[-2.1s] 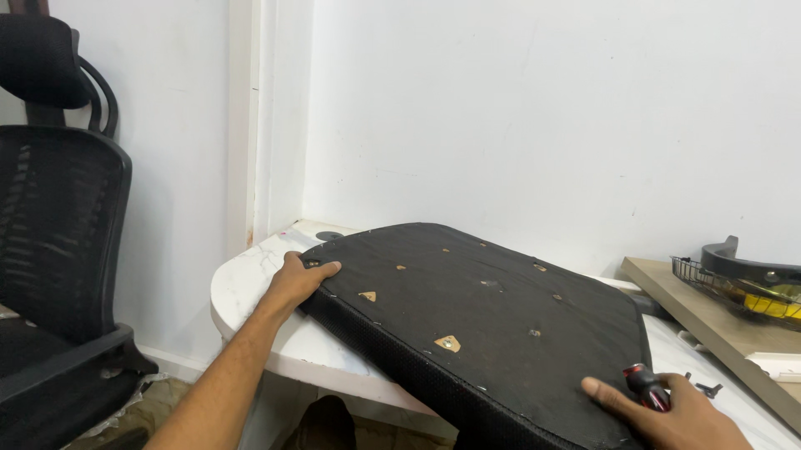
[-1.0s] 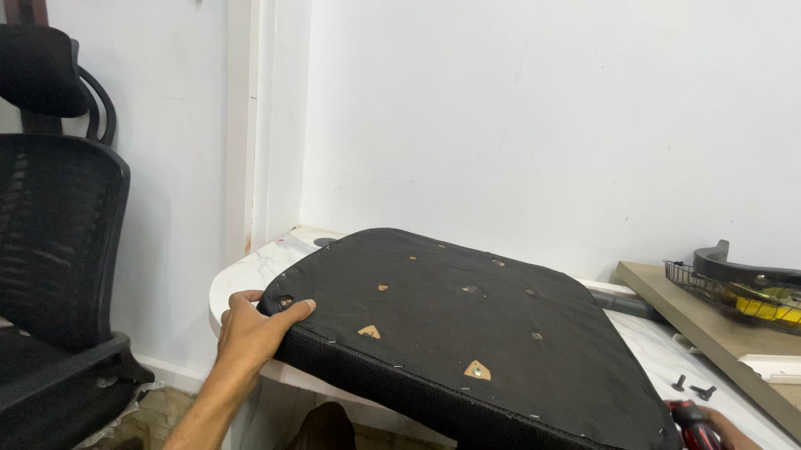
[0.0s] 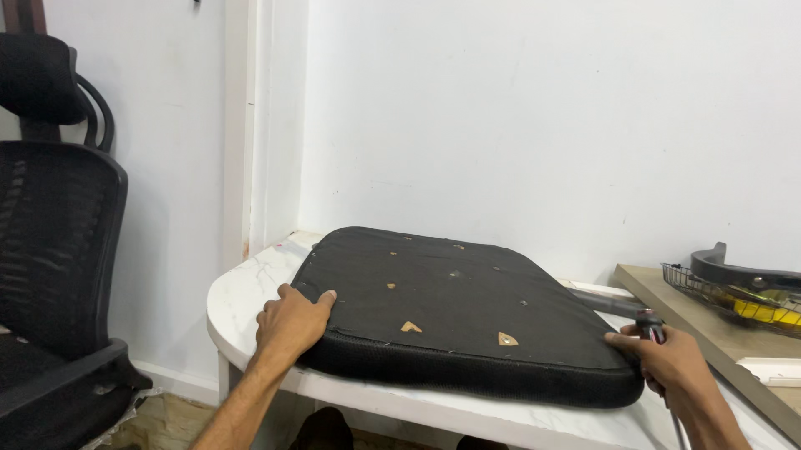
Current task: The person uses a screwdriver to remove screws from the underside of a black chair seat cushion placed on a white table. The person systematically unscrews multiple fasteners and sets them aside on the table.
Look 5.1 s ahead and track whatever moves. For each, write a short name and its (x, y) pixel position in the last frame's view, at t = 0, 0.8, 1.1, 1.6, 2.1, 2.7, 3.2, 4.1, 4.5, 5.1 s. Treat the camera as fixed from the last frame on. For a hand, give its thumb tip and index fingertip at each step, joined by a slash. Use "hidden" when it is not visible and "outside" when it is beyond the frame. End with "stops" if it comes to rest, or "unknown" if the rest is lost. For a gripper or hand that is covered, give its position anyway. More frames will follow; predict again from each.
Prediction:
black chair seat cushion: (457, 312) (480, 329) (488, 331) stops
red and black screwdriver: (655, 344) (629, 342) (793, 385) (744, 387) (707, 334) (526, 331) (522, 342) (535, 320) (604, 288) (578, 267)
small black screw: hidden hidden hidden hidden (643, 322) (484, 351) (484, 348) (485, 342) (484, 338) (491, 352)
left hand: (330, 299)/(284, 301) (395, 347)/(337, 343) (441, 324)/(423, 304) (456, 333)/(443, 321) (476, 360)/(475, 338) (469, 358)/(477, 348) (499, 362)/(485, 351) (484, 341)/(495, 330) (489, 345)/(496, 338) (495, 365)/(495, 345)
right hand: (608, 335)/(626, 339) (604, 331)/(614, 340) (722, 381)/(753, 397) (706, 397)/(729, 410) (668, 325)/(670, 328) (487, 358)/(509, 344) (496, 361)/(498, 344) (501, 336)/(506, 321) (608, 268)/(597, 258) (581, 254)/(588, 238)

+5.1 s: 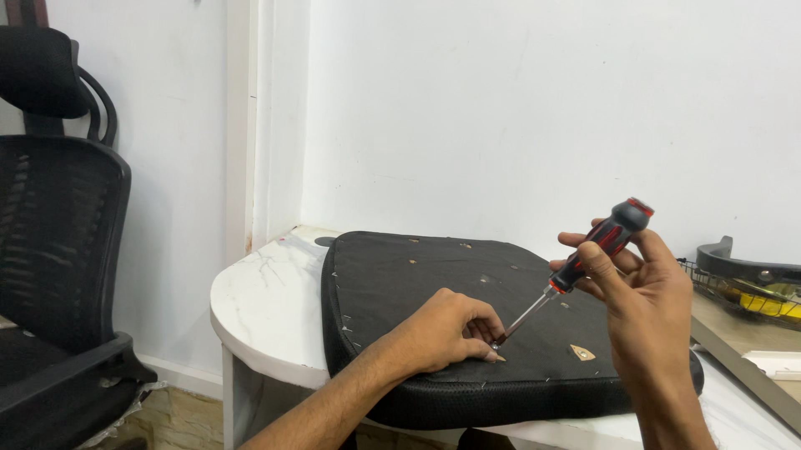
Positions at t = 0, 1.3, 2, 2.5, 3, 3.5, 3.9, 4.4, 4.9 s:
red and black screwdriver: (583, 259) (536, 243) (533, 245) (538, 246) (545, 251) (545, 250) (547, 252) stops
right hand: (586, 245)/(594, 229) (519, 244)/(533, 236) (510, 247)/(535, 241) (526, 251)/(530, 235) (525, 254)/(536, 247) (527, 259)/(539, 257) (531, 259)/(542, 253) (543, 264)/(547, 254) (541, 263)/(546, 250)

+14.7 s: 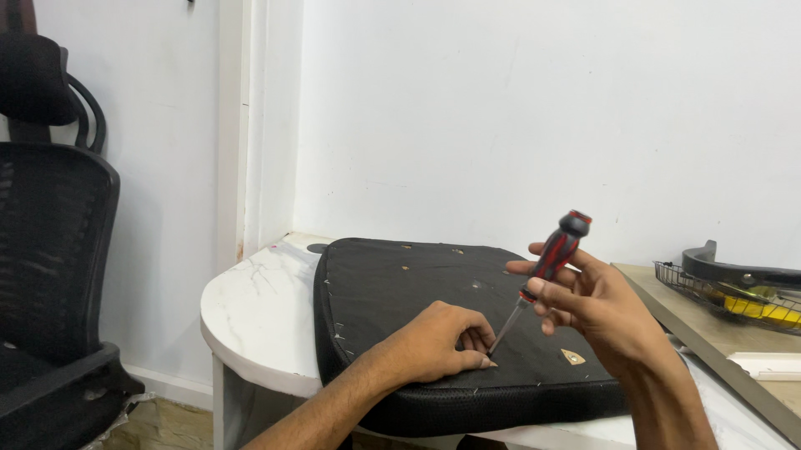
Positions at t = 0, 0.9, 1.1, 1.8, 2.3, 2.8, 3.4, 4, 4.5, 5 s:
red and black screwdriver: (541, 273) (539, 272) (539, 270) (532, 268) (538, 271) (538, 269) (526, 266) (539, 272) (534, 270) (541, 272)
right hand: (530, 279)/(531, 261) (525, 277)/(532, 265) (527, 280)/(534, 271) (514, 281)/(523, 272) (513, 273)/(521, 262) (526, 247)/(521, 251) (515, 288)/(517, 270) (519, 280)/(537, 271) (508, 283)/(533, 273) (522, 281)/(540, 273)

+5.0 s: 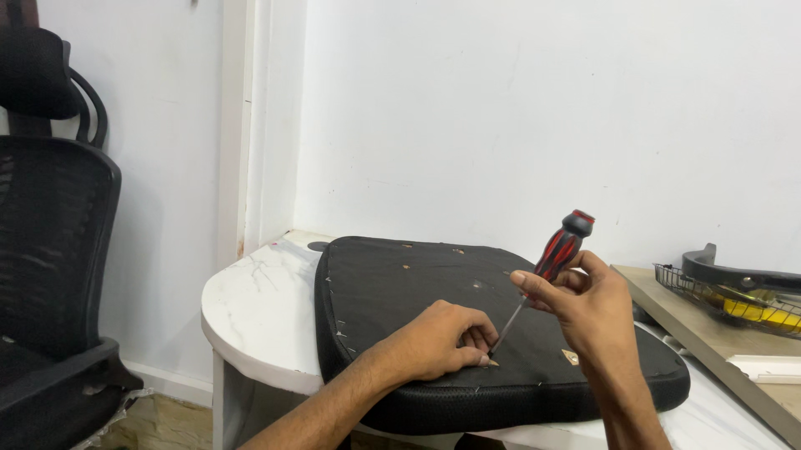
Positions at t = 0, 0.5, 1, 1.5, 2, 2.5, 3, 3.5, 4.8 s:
red and black screwdriver: (542, 273) (530, 267) (536, 270) (533, 267) (534, 268) (530, 266) (540, 273) (712, 290) (731, 371)
left hand: (487, 358)/(491, 344) (487, 357)/(490, 343) (491, 360)/(491, 346) (491, 359)/(489, 347) (489, 358)/(491, 346) (491, 362)/(489, 349) (493, 362)/(484, 351) (499, 369)/(484, 360) (496, 346)/(480, 353)
right hand: (523, 281)/(541, 273) (506, 285)/(525, 275) (537, 222)/(549, 264) (525, 221)/(530, 246) (519, 224)/(531, 251) (518, 233)/(522, 253) (519, 240)/(529, 270) (664, 274)/(669, 284) (701, 379)/(730, 390)

